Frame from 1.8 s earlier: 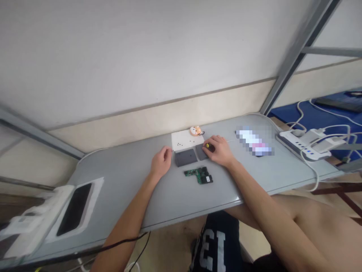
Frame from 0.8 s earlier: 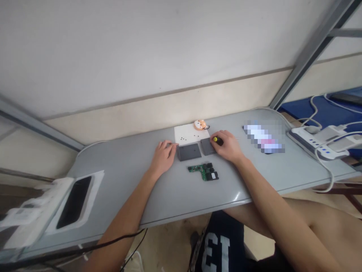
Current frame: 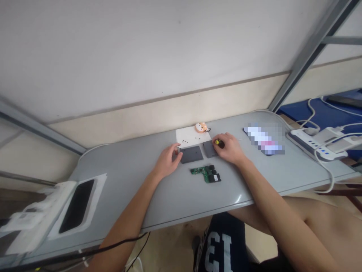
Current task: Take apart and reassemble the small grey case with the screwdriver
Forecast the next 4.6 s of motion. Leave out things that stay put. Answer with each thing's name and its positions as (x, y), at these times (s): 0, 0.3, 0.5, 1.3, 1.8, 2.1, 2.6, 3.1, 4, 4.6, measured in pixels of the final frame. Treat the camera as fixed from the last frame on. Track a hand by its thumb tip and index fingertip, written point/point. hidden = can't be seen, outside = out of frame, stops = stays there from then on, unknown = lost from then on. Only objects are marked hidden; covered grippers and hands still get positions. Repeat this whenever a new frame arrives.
black and yellow screwdriver: (221, 144) (221, 143) (224, 143) (220, 175) (207, 152) (208, 151) (214, 139) (216, 124) (215, 126) (211, 128)
green circuit board: (208, 173) (208, 173) (208, 173) (201, 172) (193, 153) (194, 153) (193, 152) (197, 151) stops
tiny black screw: hidden hidden hidden hidden hidden hidden (199, 137) (199, 137) (200, 139) (194, 149)
left hand: (181, 153)/(181, 146) (182, 154)/(182, 150) (185, 159)/(183, 150) (181, 153)/(183, 150) (181, 153)/(183, 151) (182, 153)/(185, 151) (179, 152)/(183, 146) (197, 157)/(201, 150) (199, 158)/(202, 146) (193, 149)/(193, 148)
right hand: (216, 144)/(214, 145) (218, 146)/(214, 145) (221, 145)/(216, 143) (209, 180)/(204, 169) (199, 158)/(196, 152) (199, 157)/(197, 152) (203, 143)/(203, 138) (223, 106)/(218, 120) (223, 109)/(218, 121) (218, 110)/(213, 125)

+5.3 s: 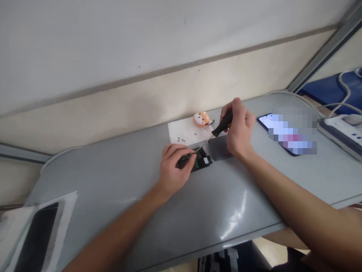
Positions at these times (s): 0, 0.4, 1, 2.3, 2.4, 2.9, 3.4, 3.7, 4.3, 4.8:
black and yellow screwdriver: (222, 125) (222, 129) (215, 137) (218, 121) (213, 122) (214, 123) (214, 122) (215, 132) (219, 124) (218, 125)
left hand: (195, 154)/(195, 155) (196, 161)/(195, 145) (200, 166)/(202, 149) (201, 166)/(201, 159) stops
right hand: (239, 95)/(223, 120) (236, 100)/(224, 124) (219, 115)/(216, 135) (212, 110)/(216, 123) (219, 101)/(212, 121) (219, 99)/(210, 121) (219, 100)/(210, 120) (208, 115)/(217, 123) (214, 106)/(217, 123) (209, 109)/(216, 124)

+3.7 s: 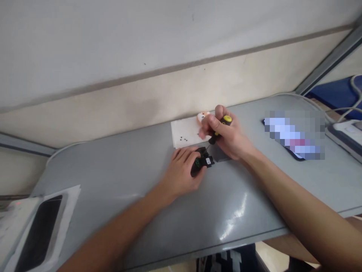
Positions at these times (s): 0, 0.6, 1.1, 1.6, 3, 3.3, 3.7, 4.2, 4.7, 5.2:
black and yellow screwdriver: (218, 132) (223, 125) (222, 126) (223, 123) (220, 127) (217, 126) (221, 125) (221, 125) (216, 123) (214, 127)
right hand: (212, 115)/(220, 123) (218, 106)/(221, 123) (213, 109)/(220, 124) (214, 109)/(219, 123) (214, 112)/(222, 123) (226, 97)/(214, 121) (225, 98)/(218, 121) (226, 98)/(217, 118) (225, 100)/(217, 123) (223, 102)/(215, 120)

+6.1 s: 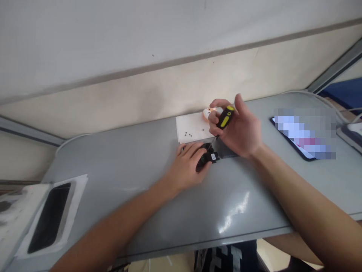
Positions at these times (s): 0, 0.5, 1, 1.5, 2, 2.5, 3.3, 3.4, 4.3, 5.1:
black and yellow screwdriver: (224, 120) (221, 120) (221, 123) (216, 126) (221, 122) (223, 114) (223, 115) (222, 116) (221, 117) (213, 125)
tiny black screw: (203, 130) (203, 130) (203, 130) (203, 130) (203, 130) (200, 133) (197, 134) (195, 140) (193, 142) (192, 148)
left hand: (208, 161)/(208, 155) (208, 161)/(209, 155) (208, 161)/(207, 154) (209, 162)/(208, 155) (208, 161)/(208, 155) (208, 161)/(209, 155) (188, 149)/(190, 143) (190, 147)/(190, 141) (192, 143)/(193, 146) (184, 147)/(185, 140)
right hand: (236, 88)/(218, 112) (234, 94)/(224, 115) (233, 91)/(219, 114) (221, 103)/(221, 118) (219, 105)/(220, 118) (229, 99)/(230, 112) (231, 99)/(228, 110) (231, 97)/(226, 111) (228, 99)/(224, 115) (213, 112)/(213, 119)

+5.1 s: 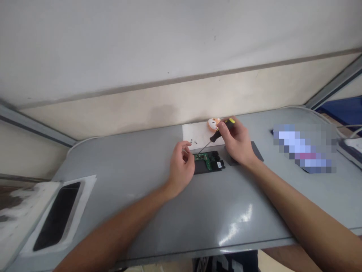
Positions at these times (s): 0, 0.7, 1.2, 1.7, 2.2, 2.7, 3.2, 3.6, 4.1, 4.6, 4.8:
black and yellow screwdriver: (218, 134) (218, 135) (219, 136) (208, 133) (205, 134) (208, 136) (212, 138) (212, 138) (216, 134) (213, 131) (215, 135)
left hand: (190, 154)/(191, 147) (191, 157)/(197, 154) (192, 156)/(200, 157) stops
right hand: (219, 123)/(218, 129) (217, 126)/(218, 131) (209, 131)/(218, 135) (209, 116)/(194, 122) (210, 116)/(196, 125) (209, 119)/(204, 129) (209, 119)/(210, 129) (208, 118)/(209, 125) (214, 116)/(214, 125) (219, 111)/(210, 125) (212, 115)/(216, 127)

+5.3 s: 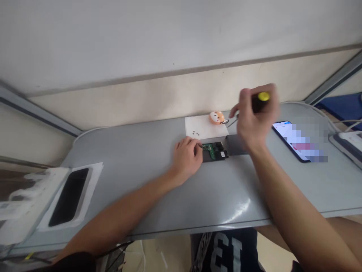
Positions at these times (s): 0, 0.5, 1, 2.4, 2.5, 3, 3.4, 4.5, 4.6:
black and yellow screwdriver: (255, 104) (256, 147) (251, 157) (225, 127) (226, 125) (231, 127) (233, 128) (223, 125) (222, 126)
grey case base tray: (210, 153) (215, 156) (218, 156) (216, 151) stops
grey vented case cover: (240, 144) (243, 144) (237, 156) (217, 145) stops
tiny black screw: hidden hidden hidden (200, 134) (200, 132) (204, 142) (207, 145) hidden hidden
left hand: (197, 147)/(202, 148) (207, 150)/(208, 145) (219, 168)/(216, 141) (203, 141)/(201, 154) (203, 141)/(202, 152) (194, 138)/(202, 141) (200, 143)/(203, 143) (199, 152)/(205, 150) (201, 151)/(206, 149)
right hand: (247, 92)/(245, 101) (248, 154)/(240, 139) (244, 165)/(235, 151) (231, 112)/(223, 126) (233, 111)/(224, 125) (243, 107)/(233, 125) (242, 107)/(234, 126) (228, 114)/(222, 125) (227, 114)/(221, 126)

